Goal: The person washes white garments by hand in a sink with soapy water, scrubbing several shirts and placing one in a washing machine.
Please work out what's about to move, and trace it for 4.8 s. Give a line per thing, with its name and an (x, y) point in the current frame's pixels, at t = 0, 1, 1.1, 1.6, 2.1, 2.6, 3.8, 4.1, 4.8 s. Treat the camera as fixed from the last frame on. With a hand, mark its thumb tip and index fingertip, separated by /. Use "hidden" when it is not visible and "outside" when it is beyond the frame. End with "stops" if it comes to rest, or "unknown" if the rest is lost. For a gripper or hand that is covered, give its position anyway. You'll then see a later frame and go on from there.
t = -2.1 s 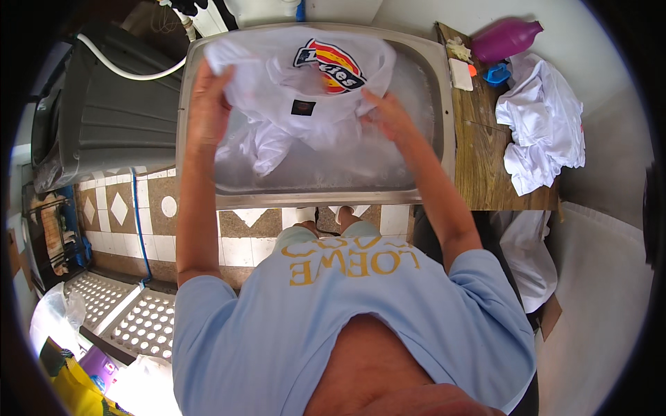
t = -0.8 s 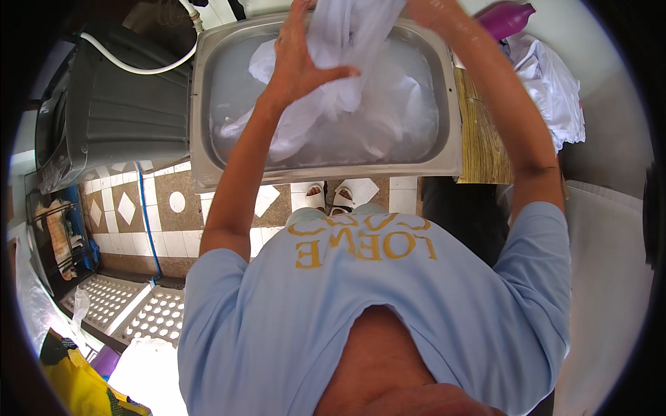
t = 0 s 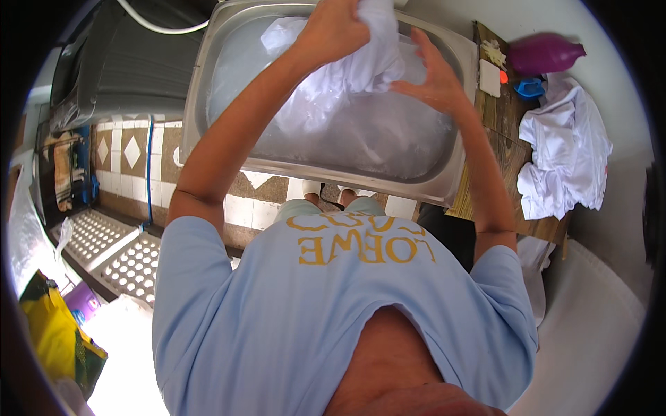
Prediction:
white T-shirt with colorful logo: (352, 62) (362, 65) (361, 69) (324, 52) (344, 48) (351, 68) (343, 74) (330, 74) (279, 80)
left hand: (373, 17)/(374, 3) (345, 57)/(349, 50) (361, 58)/(363, 50) (258, 47)/(276, 27) (283, 46)/(303, 33) (311, 56)/(324, 47) (400, 130)/(397, 113) (403, 101)/(402, 81) (354, 82)/(348, 77)
right hand: (401, 67)/(413, 41) (391, 28)/(382, 31) (366, 42)/(360, 43) (386, 59)/(352, 58) (363, 69)/(398, 24) (383, 46)/(382, 31) (294, 62)/(297, 51) (285, 70)/(287, 62) (243, 79)/(250, 71)

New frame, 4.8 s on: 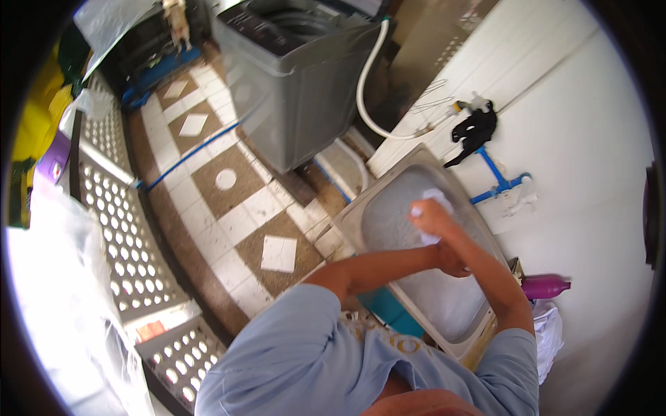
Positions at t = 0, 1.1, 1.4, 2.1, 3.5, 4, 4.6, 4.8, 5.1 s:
white T-shirt with colorful logo: (431, 237) (153, 85) (139, 89) (133, 90) outside (285, 22) hidden hidden hidden
left hand: (469, 270)/(465, 265) (171, 17)/(167, 29) (129, 29)/(127, 41) (93, 70)/(95, 76) outside (275, 6)/(281, 9) (313, 85)/(317, 91) (360, 152)/(362, 158) (426, 204)/(434, 197)
right hand: (411, 215)/(416, 213) (211, 121)/(206, 105) (188, 116)/(187, 95) (160, 92)/(168, 97) outside (338, 11)/(342, 8) (320, 228)/(325, 227) (340, 273)/(343, 271) (385, 280)/(387, 275)

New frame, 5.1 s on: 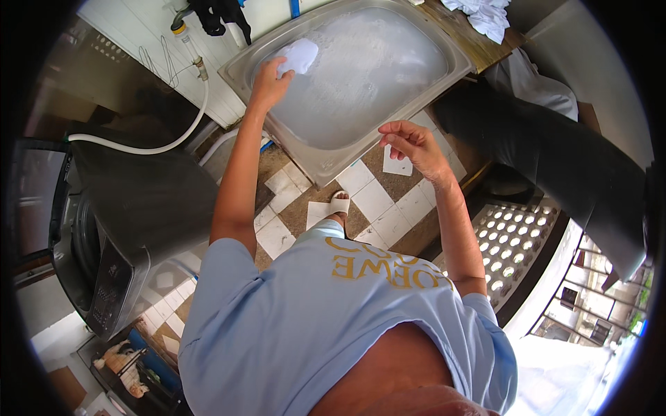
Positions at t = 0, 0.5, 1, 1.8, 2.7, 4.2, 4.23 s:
white shirt with red tag and yellow stain: (299, 56) (292, 62) (327, 44) (355, 18) (377, 40) (367, 47) (367, 47)
left hand: (290, 69)/(282, 59) (287, 59)/(279, 57) (326, 23)/(326, 19) (316, 78)/(314, 76) (330, 53)/(326, 61) (337, 61)/(332, 53) (338, 61)/(333, 53)
right hand: (390, 134)/(383, 130) (428, 89)/(421, 86) (340, 41)/(328, 32) outside (396, 6)/(394, 1) (370, 28)/(369, 33) (370, 25)/(368, 30)

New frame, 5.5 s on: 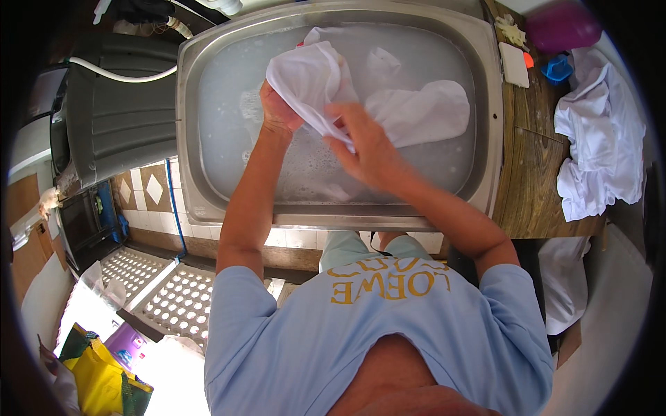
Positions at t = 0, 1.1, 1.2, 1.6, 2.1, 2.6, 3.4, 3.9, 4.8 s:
white shirt with red tag and yellow stain: (338, 92) (350, 100) (351, 100) (355, 116) (324, 133) (326, 90) (323, 61) (385, 81) (387, 120)
left hand: (277, 64)/(308, 45) (286, 73)/(324, 50) (285, 74)/(324, 53) (303, 106)/(294, 92) (275, 116)/(279, 106) (271, 69)/(268, 51) outside (340, 76)/(359, 40) (429, 205)/(450, 178)
right hand: (331, 140)/(328, 120) (327, 145)/(318, 127) (322, 150)/(313, 132) (300, 179)/(291, 163) (322, 71)/(306, 64) outside unknown

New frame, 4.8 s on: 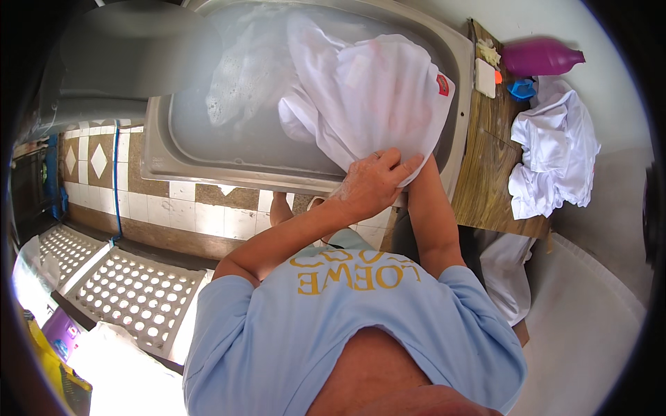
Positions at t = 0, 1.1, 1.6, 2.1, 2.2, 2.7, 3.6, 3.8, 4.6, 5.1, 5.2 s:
white shirt with red tag and yellow stain: (369, 99) (386, 105) (352, 41) (355, 58) (358, 59) (333, 37) (341, 5) (326, 1) (321, 33) (359, 43) (359, 50)
left hand: (396, 182)/(420, 157) (380, 181)/(408, 157) outside (245, 53)/(238, 51) (236, 46)/(236, 47) outside unknown

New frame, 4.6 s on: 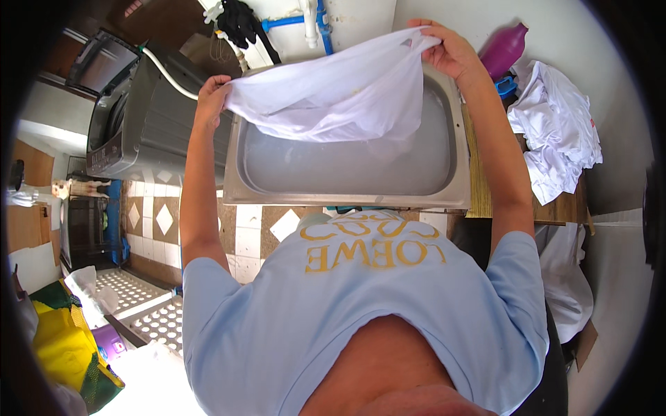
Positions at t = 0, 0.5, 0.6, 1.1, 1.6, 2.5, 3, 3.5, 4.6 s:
white shirt with red tag and yellow stain: (338, 94) (363, 94) (365, 99) (350, 111) (339, 107) (362, 99) (360, 102) (362, 106) (364, 95)
left hand: (232, 85)/(231, 77) (345, 136)/(338, 121) (341, 137)/(333, 125) (279, 95)/(284, 101) (339, 38)/(340, 30) (324, 62)/(323, 62) (352, 131)/(337, 129) (338, 97)/(339, 105) (364, 48)/(368, 47)
right hand: (421, 29)/(408, 22) (431, 22)/(422, 16) (438, 30)/(429, 22) (442, 55)/(434, 50) (346, 42)/(341, 42) (424, 57)/(420, 50) (386, 146)/(388, 133) (404, 107)/(406, 106) (365, 105)/(372, 108)

